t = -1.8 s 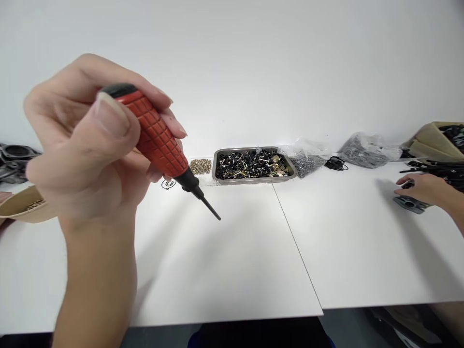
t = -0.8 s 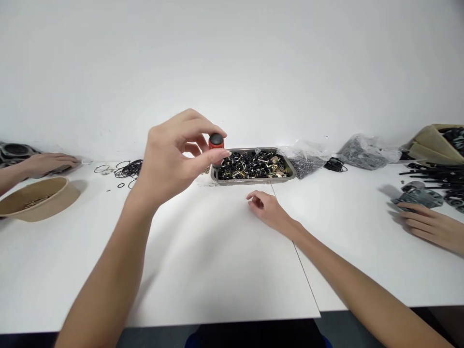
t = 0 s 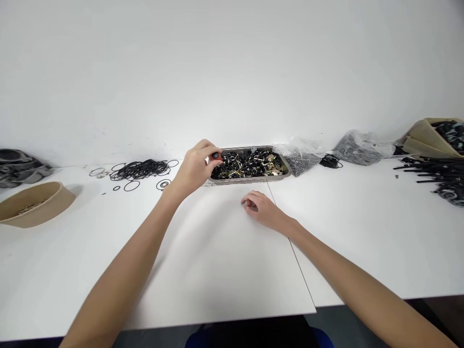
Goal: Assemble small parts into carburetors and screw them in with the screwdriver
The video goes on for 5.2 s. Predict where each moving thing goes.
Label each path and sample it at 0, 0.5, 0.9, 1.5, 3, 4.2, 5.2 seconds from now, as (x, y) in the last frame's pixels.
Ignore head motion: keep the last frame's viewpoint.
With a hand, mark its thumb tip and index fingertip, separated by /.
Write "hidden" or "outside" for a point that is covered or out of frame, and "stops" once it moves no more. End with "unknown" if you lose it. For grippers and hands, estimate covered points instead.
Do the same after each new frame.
red-handled screwdriver: (215, 158) (214, 157) (216, 165) (213, 169) (214, 174) (211, 174) (226, 183)
left hand: (220, 158)/(224, 155) (219, 159)/(222, 155) (222, 167)/(222, 163) (220, 171)/(218, 169) (215, 174)/(211, 171) (214, 172)/(214, 171) (222, 187)/(226, 188)
right hand: (249, 206)/(244, 207) (249, 206)/(244, 207) (249, 206)/(244, 207) (248, 206)/(244, 207) (248, 206)/(242, 206) (248, 206)/(242, 206) (249, 188)/(245, 187)

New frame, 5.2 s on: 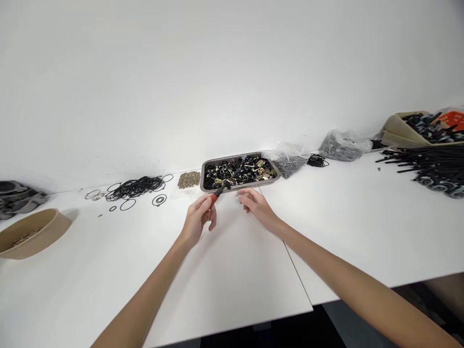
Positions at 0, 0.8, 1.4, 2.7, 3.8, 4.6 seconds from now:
red-handled screwdriver: (218, 193) (233, 210) stops
small black magnetizer ring: (226, 185) (236, 206) (232, 209) (233, 208) (235, 203) (246, 191)
left hand: (213, 197)/(218, 198) (233, 217)/(231, 223) (232, 221)/(235, 220) (234, 217)/(233, 224) stops
right hand: (240, 196)/(237, 195) (237, 200)/(229, 200) (235, 205)/(227, 199) (234, 208)/(232, 205) (239, 205)/(237, 195) (248, 193)/(248, 185)

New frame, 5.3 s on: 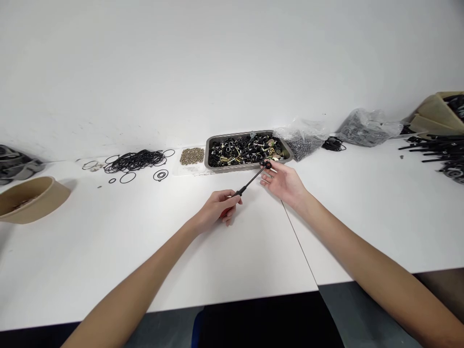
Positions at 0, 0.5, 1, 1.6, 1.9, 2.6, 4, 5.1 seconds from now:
small black magnetizer ring: (267, 165) (255, 170) (239, 188) stops
right hand: (269, 161)/(268, 161) (259, 170)/(258, 165) (242, 191)/(241, 186) (244, 195)/(240, 180) (243, 194)/(240, 181) (244, 194)/(241, 183) (243, 194)/(244, 184) (241, 192)/(243, 184)

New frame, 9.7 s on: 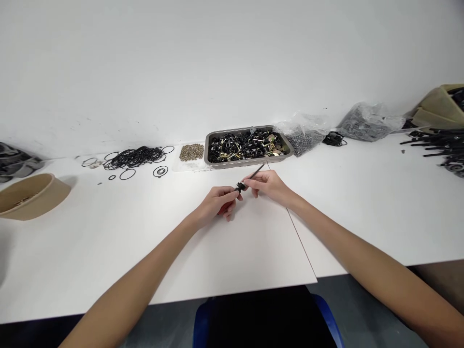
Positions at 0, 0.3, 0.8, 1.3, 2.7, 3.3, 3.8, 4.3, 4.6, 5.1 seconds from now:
red-handled screwdriver: (239, 189) (239, 189) (239, 190) (239, 190) (218, 182) (197, 174) stops
small black magnetizer ring: (241, 186) (242, 186) (242, 186) (246, 181) (263, 160) (254, 174) (237, 190) (235, 192) (235, 192) (229, 190)
left hand: (240, 192)/(242, 201) (240, 193)/(242, 201) (240, 192)/(241, 200) (240, 193)/(242, 200) (219, 185)/(219, 184) (196, 177)/(197, 172) (226, 189)/(231, 180) (236, 198)/(240, 187) (233, 196)/(237, 190) (227, 193)/(231, 189)
right hand: (244, 182)/(243, 184) (244, 181)/(244, 185) (244, 181)/(244, 184) (248, 176)/(247, 180) (267, 156)/(268, 161) (255, 169)/(255, 174) (241, 185)/(239, 187) (238, 191)/(239, 191) (239, 193)/(239, 192) (247, 191)/(241, 185)

